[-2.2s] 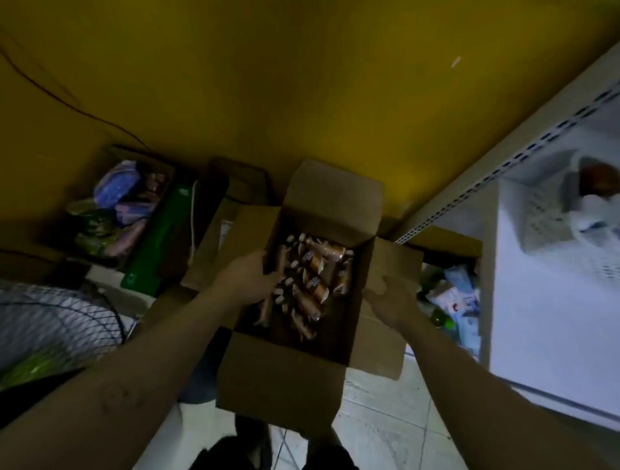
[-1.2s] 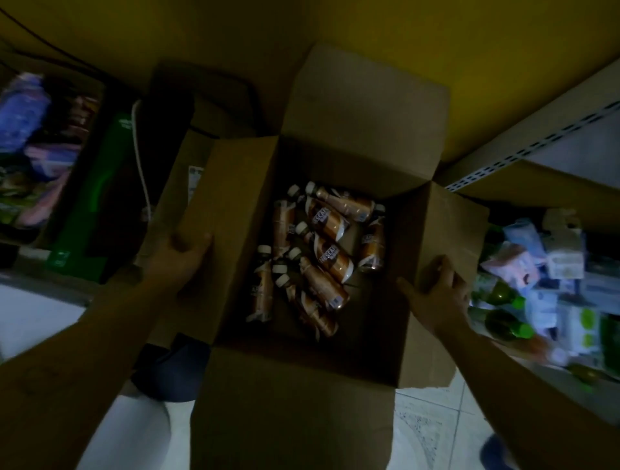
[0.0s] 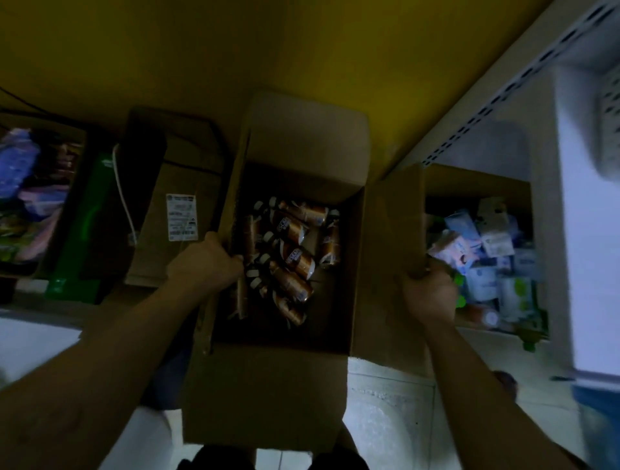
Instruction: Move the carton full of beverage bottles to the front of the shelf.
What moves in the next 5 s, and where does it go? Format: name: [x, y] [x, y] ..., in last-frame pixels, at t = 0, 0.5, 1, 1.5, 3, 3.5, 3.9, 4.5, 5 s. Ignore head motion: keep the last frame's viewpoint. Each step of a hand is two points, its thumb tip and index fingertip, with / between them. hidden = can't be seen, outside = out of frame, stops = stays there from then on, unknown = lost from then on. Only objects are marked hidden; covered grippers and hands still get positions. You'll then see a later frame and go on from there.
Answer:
open cardboard carton: [291, 266] [285, 266] [279, 282] [319, 364] hidden hidden hidden hidden hidden
left hand: [242, 252]/[219, 247] [234, 241]/[210, 254] [193, 232]/[184, 242] [44, 215]/outside unknown
right hand: [403, 269]/[417, 262] [356, 259]/[379, 277] [378, 259]/[397, 266] [507, 154]/[574, 178] unknown

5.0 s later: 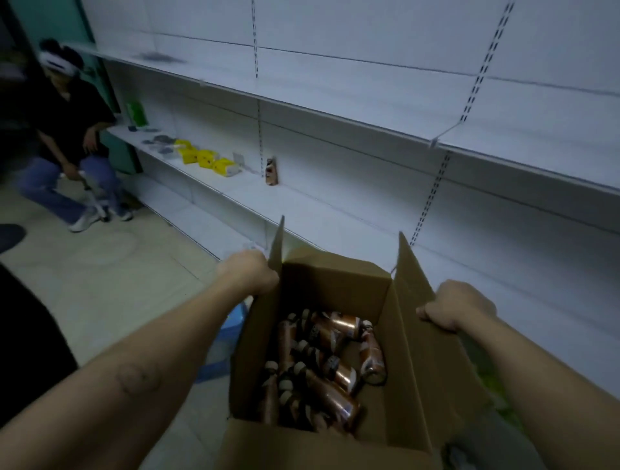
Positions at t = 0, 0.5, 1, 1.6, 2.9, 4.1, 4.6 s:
open cardboard carton: [334, 368] [341, 373] [304, 364] [324, 383] [315, 394] [288, 391] [295, 415]
left hand: [265, 275]/[255, 277] [289, 305]/[280, 307] [277, 310]/[270, 310] [325, 322]/[314, 316] [341, 358]/[334, 346] [325, 370]/[322, 362] unknown
right hand: [419, 306]/[437, 313] [403, 329]/[417, 335] [368, 367]/[389, 378] [377, 429]/[369, 446] [304, 449]/[291, 444] [278, 432]/[268, 433] outside

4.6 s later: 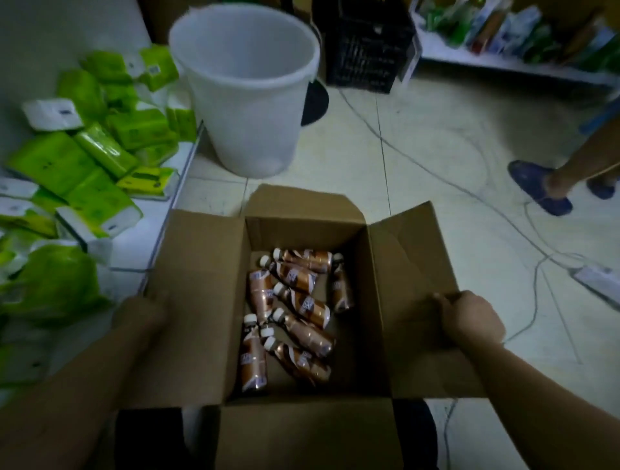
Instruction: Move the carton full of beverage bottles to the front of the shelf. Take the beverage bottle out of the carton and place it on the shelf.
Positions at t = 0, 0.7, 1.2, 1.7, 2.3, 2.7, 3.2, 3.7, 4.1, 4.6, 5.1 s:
brown Nescafe coffee bottle: [301, 362] [301, 362] [301, 362] [301, 362] [297, 366] [292, 367] [284, 324] [172, 200] hidden hidden hidden
brown Nescafe coffee bottle: [307, 333] [307, 333] [307, 333] [307, 333] [299, 329] [300, 330] [301, 297] [228, 195] hidden hidden hidden
right hand: [437, 291]/[455, 307] [380, 288]/[381, 302] [330, 291]/[356, 254] [312, 303]/[331, 267] [306, 340]/[309, 329] [307, 343]/[311, 324] [298, 320]/[309, 305] [213, 249]/[246, 211] unknown

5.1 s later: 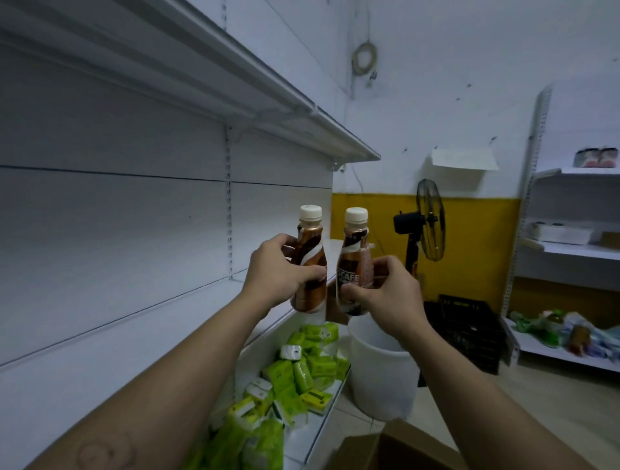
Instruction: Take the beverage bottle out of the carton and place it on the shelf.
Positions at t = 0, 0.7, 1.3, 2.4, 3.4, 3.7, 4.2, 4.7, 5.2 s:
brown Nescafe coffee bottle: [310, 262] [174, 275] outside outside outside hidden hidden hidden hidden
brown Nescafe coffee bottle: [355, 263] [249, 272] outside outside outside hidden hidden hidden hidden
left hand: [325, 269]/[304, 245] [190, 283]/[172, 249] outside outside [142, 350]/[129, 314] [304, 398]/[295, 363] [329, 432]/[318, 391] [366, 464]/[351, 428] outside/[370, 468]
right hand: [342, 287]/[366, 267] [230, 295]/[251, 266] outside/[16, 332] outside [136, 362]/[166, 302] [314, 389]/[325, 341] [332, 429]/[340, 375] [383, 467]/[392, 437] outside

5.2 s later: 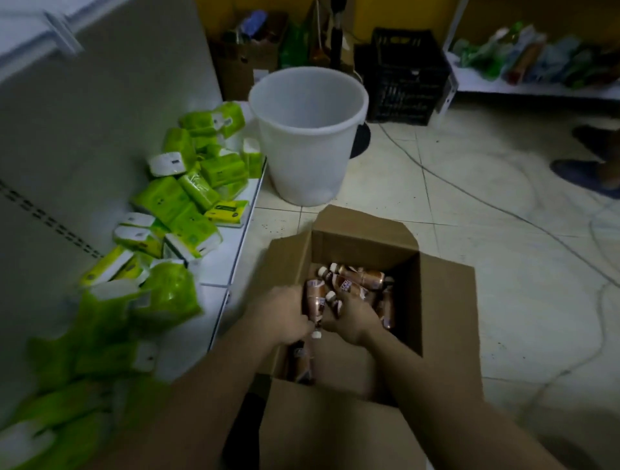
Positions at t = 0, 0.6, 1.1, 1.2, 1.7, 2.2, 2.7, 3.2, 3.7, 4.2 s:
brown Nescafe coffee bottle: [302, 361] [303, 333] [304, 334] [305, 334] [305, 336] [310, 340] [309, 335] [308, 340] [316, 343] [321, 334]
brown Nescafe coffee bottle: [339, 308] [339, 308] [348, 314] [345, 312] [339, 319] [336, 348] [335, 346] [332, 347] [338, 353] [346, 343]
left hand: [315, 324]/[304, 305] [307, 352]/[302, 341] [316, 345]/[305, 341] [320, 350]/[305, 346] [320, 357]/[307, 345] [322, 364]/[321, 358] [319, 358]/[323, 348] [321, 360]/[310, 352] [330, 351]/[323, 350] [334, 355]/[315, 328]
right hand: [320, 319]/[332, 291] [301, 364]/[308, 357] [336, 332]/[346, 321] [347, 327]/[359, 308] [332, 337]/[344, 328] [323, 364]/[331, 355] [318, 361]/[334, 350] [315, 361]/[333, 347] [323, 364]/[336, 349] [332, 357]/[343, 335]

